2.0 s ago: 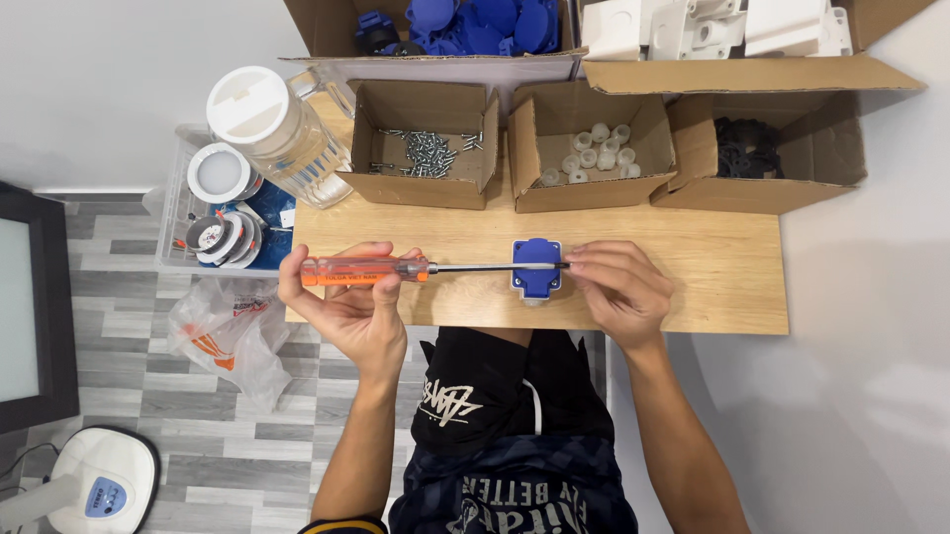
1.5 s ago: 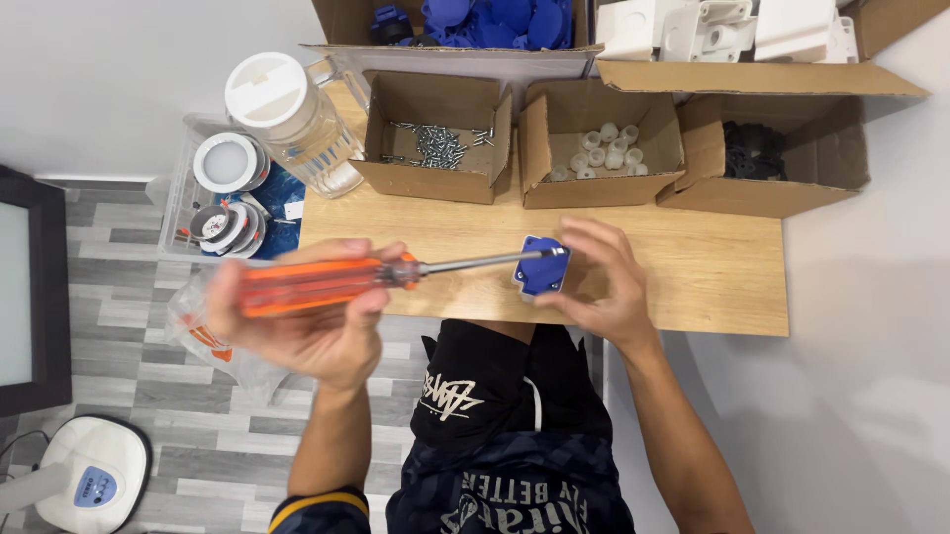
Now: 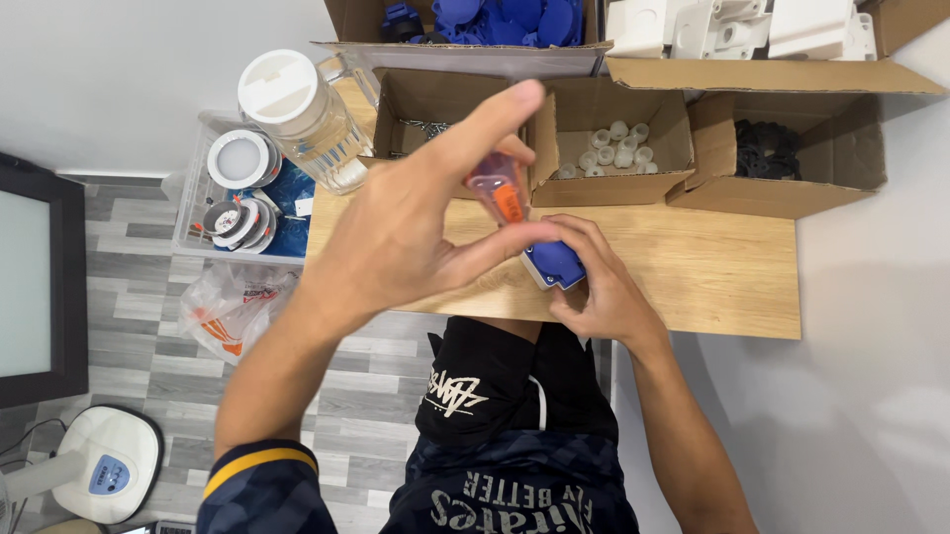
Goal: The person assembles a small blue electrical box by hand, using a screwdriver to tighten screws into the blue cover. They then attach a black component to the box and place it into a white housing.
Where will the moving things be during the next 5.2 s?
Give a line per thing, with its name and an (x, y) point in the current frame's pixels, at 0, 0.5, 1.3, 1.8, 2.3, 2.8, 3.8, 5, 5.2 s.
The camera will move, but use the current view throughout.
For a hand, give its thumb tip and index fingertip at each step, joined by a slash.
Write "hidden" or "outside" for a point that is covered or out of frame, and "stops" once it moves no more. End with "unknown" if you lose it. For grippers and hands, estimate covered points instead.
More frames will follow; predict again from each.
orange-handled screwdriver: (506, 200) (510, 186) (517, 224) (523, 222) (528, 201) (532, 239) hidden hidden (517, 243)
left hand: (552, 238)/(527, 100) (537, 188)/(502, 160) (626, 148)/(529, 56) (553, 184)/(493, 177) (521, 206)/(587, 176) (574, 198)/(535, 179) (502, 180)/(562, 175) (536, 189)/(534, 185) (514, 184)/(513, 215)

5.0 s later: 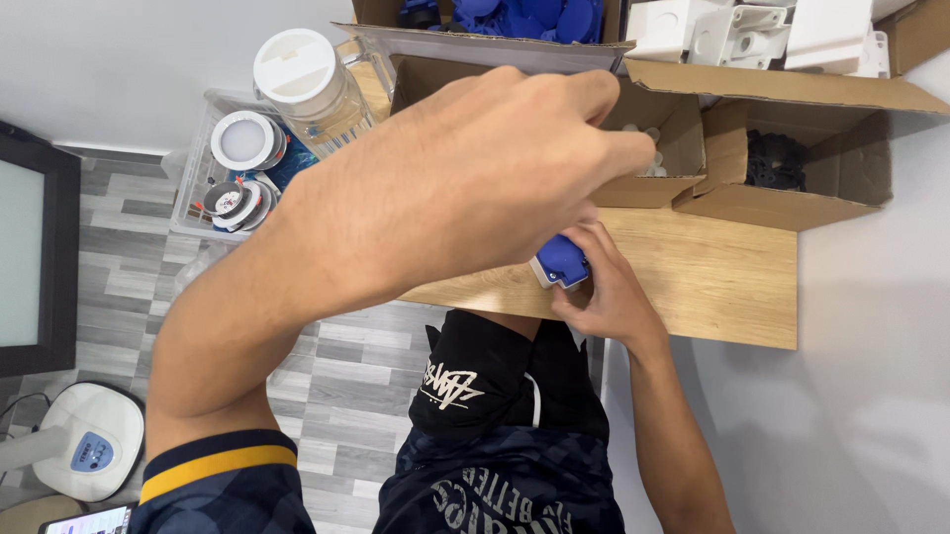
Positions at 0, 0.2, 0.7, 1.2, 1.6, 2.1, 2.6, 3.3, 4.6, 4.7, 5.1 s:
orange-handled screwdriver: hidden (539, 235) (540, 196) (557, 192) (578, 187) (569, 187) (563, 180) (582, 180) (568, 184) (572, 185) (577, 186)
assembled blue and white socket box: (560, 261) (559, 258) (561, 259) (561, 261) (561, 259) (540, 267) (554, 258) stops
left hand: (560, 182)/(560, 178) (538, 176)/(537, 206) (617, 78)/(555, 82) (557, 175)/(585, 194) (564, 196)/(624, 143) (561, 199)/(590, 153) (573, 294)/(562, 229) (572, 299)/(559, 227) (569, 299)/(551, 230) stops
right hand: (558, 289)/(554, 232) (558, 286)/(550, 222) (560, 288)/(552, 223) (558, 288)/(556, 226) (561, 290)/(558, 229) (620, 182)/(593, 106) (592, 165)/(584, 100) (558, 109)/(591, 96) (541, 191)/(575, 107) (544, 182)/(586, 101) (556, 189)/(606, 125)

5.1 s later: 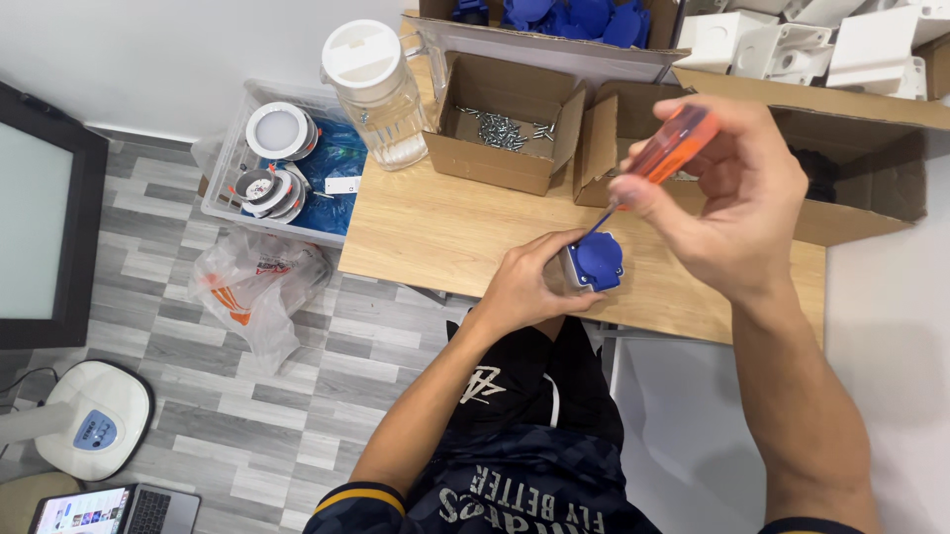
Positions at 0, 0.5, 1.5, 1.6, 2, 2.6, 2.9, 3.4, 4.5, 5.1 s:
orange-handled screwdriver: (637, 181) (621, 163) (728, 292) (730, 293) (734, 290) (731, 288) (725, 289) (720, 292) (683, 302) (684, 297)
assembled blue and white socket box: (594, 263) (593, 263) (581, 264) (564, 262) (456, 237) (281, 206) (303, 209) (332, 212) stops
left hand: (602, 300)/(586, 232) (602, 298)/(585, 232) (581, 296)/(580, 234) (573, 292)/(565, 238) (475, 277)/(434, 205) (240, 192)/(277, 184) (310, 201)/(287, 202) (339, 197)/(315, 188) (528, 21)/outside outside
right hand: (614, 183)/(672, 123) (606, 178)/(617, 137) (741, 261)/(709, 257) (738, 266)/(704, 263) (748, 274)/(709, 263) (746, 271)/(707, 262) (731, 275)/(699, 259) (720, 272)/(694, 258) (678, 280)/(656, 264) (676, 276)/(654, 259)

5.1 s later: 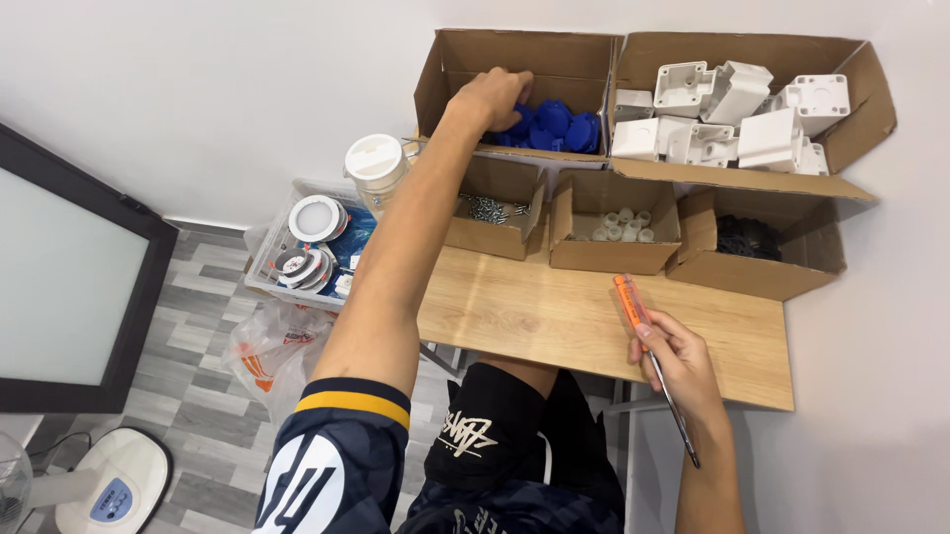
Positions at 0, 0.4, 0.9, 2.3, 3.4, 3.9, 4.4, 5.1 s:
orange-handled screwdriver: (649, 344) (647, 346) (620, 335) (594, 267) stops
blue socket cover with black back: (515, 116) (524, 75) (516, 264) (530, 307) (536, 304) (540, 310) (540, 301) (536, 303)
black gasket: hidden hidden hidden hidden hidden (796, 231) (636, 263) (549, 281)
left hand: (508, 113)/(519, 102) (526, 80)/(529, 32) (511, 285)/(510, 255) (543, 330)/(540, 309) (547, 325)/(555, 304) (546, 333)/(553, 307) (533, 301)/(531, 274) (536, 288)/(541, 280)
right hand: (641, 326)/(623, 312) (642, 326)/(626, 313) (615, 352)/(615, 320) (737, 229)/(729, 237) (768, 219)/(766, 214) (779, 217)/(771, 212) (658, 267)/(657, 251) (559, 293)/(561, 276)

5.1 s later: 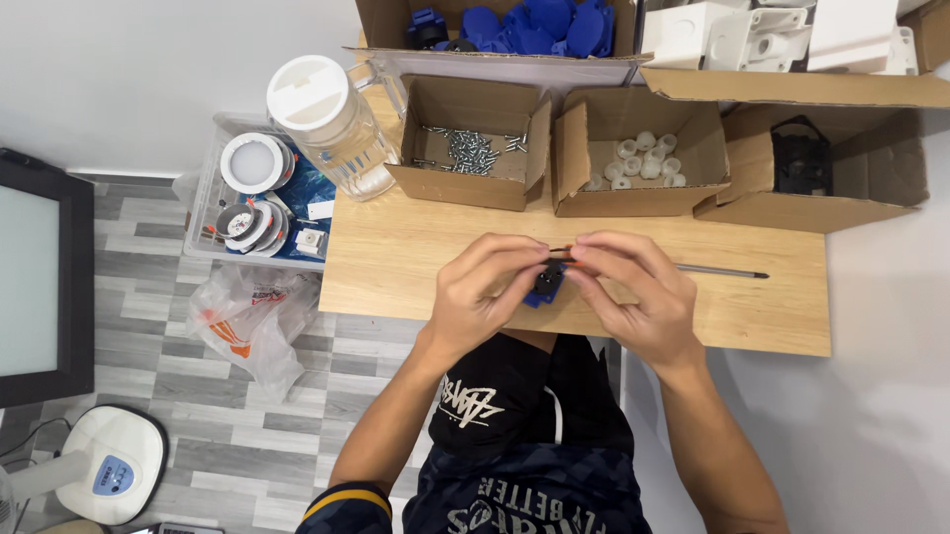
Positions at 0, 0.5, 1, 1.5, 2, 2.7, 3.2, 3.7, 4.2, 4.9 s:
black gasket: (558, 252) (586, 251) (549, 270) (551, 266) (547, 270) (549, 271) (547, 274) (544, 279) (542, 280) (547, 289)
left hand: (542, 262)/(550, 255) (537, 312)/(540, 234) (542, 288)/(533, 250) (532, 277)/(542, 270) (530, 279)/(539, 273) (544, 309)/(541, 250) (544, 302)/(542, 274) (528, 293)/(529, 295) (533, 303)/(531, 300) (542, 306)/(539, 272)
right hand: (570, 264)/(574, 246) (604, 258)/(608, 253) (572, 277)/(574, 271) (569, 281)/(565, 277) (567, 283)/(565, 278) (564, 283)/(561, 280) (566, 289)/(560, 289) (564, 293)/(560, 294) (567, 295)/(556, 289) (567, 275)/(561, 268)

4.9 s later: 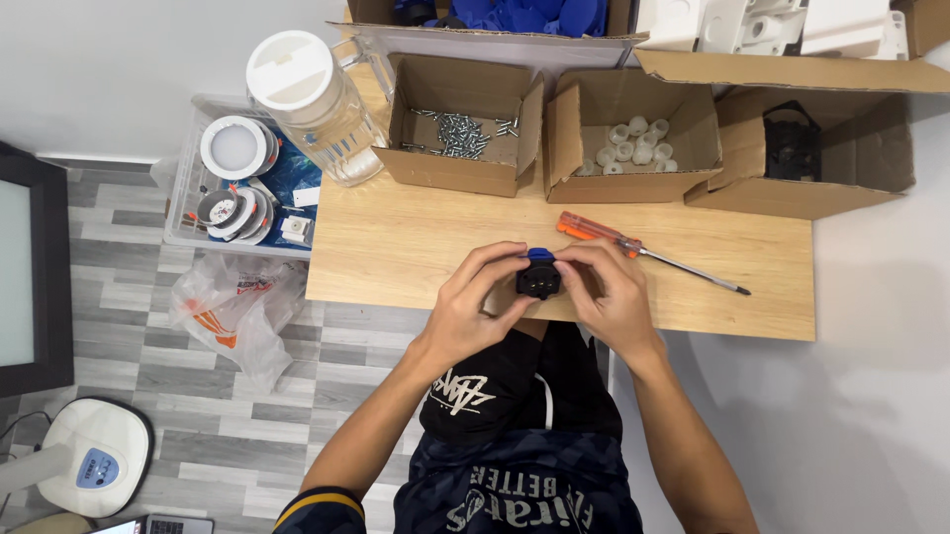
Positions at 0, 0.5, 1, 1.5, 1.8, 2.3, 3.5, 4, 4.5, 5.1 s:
blue socket cover with black back: (539, 274) (540, 277) (539, 277) (537, 254) (547, 251) (550, 257) (529, 246) (511, 243) (495, 251) (511, 257)
black gasket: (539, 277) (540, 281) (539, 279) (539, 257) (547, 255) (553, 260) (544, 245) (522, 241) (502, 248) (522, 256)
white plastic housing: (669, 22) (669, 22) (669, 22) (669, 22) (669, 22) (669, 22) outside (677, 184) (571, 278) (565, 274)
left hand: (533, 294)/(531, 260) (524, 264)/(529, 256) (525, 265)/(529, 255) (514, 252)/(517, 236) (549, 281)/(532, 235) (554, 275)/(559, 230) (534, 267)/(541, 221) (528, 254)/(515, 205) (520, 279)/(488, 211) (538, 296)/(493, 222)
right hand: (558, 263)/(553, 256) (561, 262)/(557, 255) (562, 264)/(556, 255) (561, 271)/(559, 237) (570, 268)/(575, 250) (573, 266)/(575, 245) (682, 19)/outside (746, 182)/(732, 140) (558, 315)/(584, 234) (552, 308)/(584, 227)

